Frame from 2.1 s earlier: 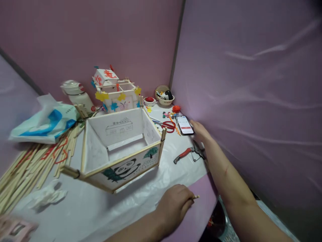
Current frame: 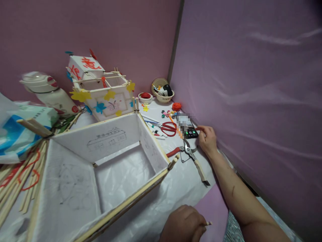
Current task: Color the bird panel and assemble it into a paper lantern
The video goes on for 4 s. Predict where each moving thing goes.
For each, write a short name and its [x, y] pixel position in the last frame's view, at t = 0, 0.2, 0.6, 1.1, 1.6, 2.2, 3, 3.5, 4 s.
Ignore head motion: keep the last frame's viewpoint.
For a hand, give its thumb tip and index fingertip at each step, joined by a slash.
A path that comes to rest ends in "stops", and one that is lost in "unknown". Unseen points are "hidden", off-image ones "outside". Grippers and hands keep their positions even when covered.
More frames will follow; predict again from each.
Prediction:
right hand: [201, 131]/[196, 129] [200, 133]/[195, 132] [201, 132]/[196, 129] [194, 122]/[191, 119] [192, 123]/[188, 123] [191, 124]/[187, 123] [197, 132]/[193, 131] [192, 136]/[187, 135] [196, 133]/[191, 134]

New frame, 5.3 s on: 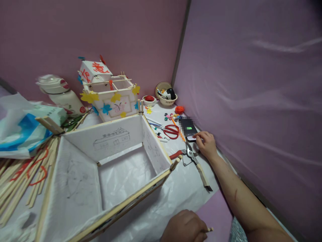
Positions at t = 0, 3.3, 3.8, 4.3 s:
short bamboo stick: [209, 230] hidden hidden outside
right hand: [197, 136]/[194, 138] [203, 135]/[203, 130] [203, 135]/[203, 131] [204, 136]/[201, 134]

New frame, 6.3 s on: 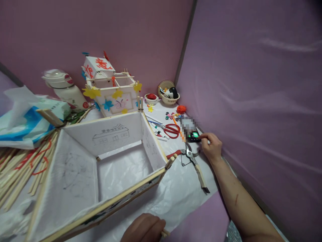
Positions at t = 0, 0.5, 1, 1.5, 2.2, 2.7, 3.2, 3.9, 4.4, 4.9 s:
bamboo and paper lantern with panda panel: [107, 171] [107, 171] [127, 167] [120, 170] [108, 145] stops
pruning shears with one red handle: [189, 154] [189, 154] [189, 154] [189, 154] [189, 154] [189, 154] [189, 154] [184, 151] [164, 142] [159, 125]
short bamboo stick: hidden hidden outside outside [121, 216] [119, 214] [124, 211] [122, 208] stops
right hand: [205, 138]/[200, 138] [188, 171]/[185, 157] [181, 177]/[181, 161] [164, 184]/[163, 175] [125, 221]/[118, 217] [118, 219]/[114, 225] [126, 216]/[126, 208] [195, 166]/[197, 173] [177, 147]/[179, 150] [168, 127]/[171, 126]

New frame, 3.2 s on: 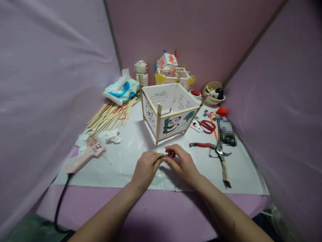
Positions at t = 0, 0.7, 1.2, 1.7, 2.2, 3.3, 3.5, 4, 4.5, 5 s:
pruning shears with one red handle: [218, 150] [215, 144] [197, 131] [196, 116] stops
short bamboo stick: [164, 155] [162, 155] [162, 155] [162, 155] [163, 154] [153, 154] [153, 154] [154, 154] [157, 150] [157, 152]
left hand: [162, 158]/[164, 159] [163, 158]/[163, 157] [163, 158]/[163, 157] [163, 158]/[163, 158] [162, 158]/[164, 160] [156, 158]/[155, 143] [156, 158]/[154, 143] [158, 156]/[158, 155] [158, 156]/[159, 154] [158, 157]/[161, 157]
right hand: [167, 156]/[168, 152] [224, 158]/[223, 165] [209, 138]/[210, 142] [205, 120]/[207, 121] [167, 155]/[164, 153] [155, 157]/[154, 157] [154, 158]/[153, 157] [155, 157]/[154, 157] [185, 131]/[184, 127] [201, 123]/[205, 121]

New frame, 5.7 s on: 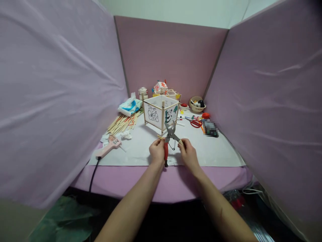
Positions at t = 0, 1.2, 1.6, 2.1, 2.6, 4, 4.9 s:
pruning shears with one red handle: [171, 134] [175, 143] [174, 131] [163, 126] [162, 127] [167, 145] [166, 144]
left hand: [164, 137]/[166, 141] [166, 142]/[164, 142] [166, 142]/[164, 141] [165, 141]/[163, 141] [165, 140]/[162, 142] [162, 143]/[159, 142] [162, 143]/[159, 142]
right hand: [179, 144]/[179, 143] [177, 154]/[183, 150] [173, 142]/[173, 139] [165, 137]/[165, 135] [165, 137]/[165, 135] [171, 153]/[177, 150] [170, 154]/[175, 148]

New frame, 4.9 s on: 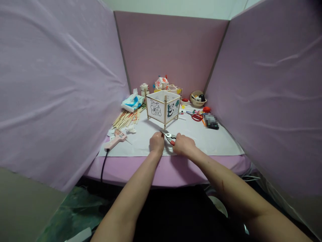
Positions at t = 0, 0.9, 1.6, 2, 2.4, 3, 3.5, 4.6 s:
pruning shears with one red handle: [169, 136] [172, 136] [175, 135] [176, 137] [177, 139] [181, 135] [189, 129] [185, 126]
right hand: [173, 145]/[178, 140] [174, 142]/[179, 140] [179, 142]/[182, 140] [181, 146]/[183, 142] [180, 147]/[182, 145] [184, 144]/[184, 143] [188, 136]/[193, 132] [132, 121]/[130, 123]

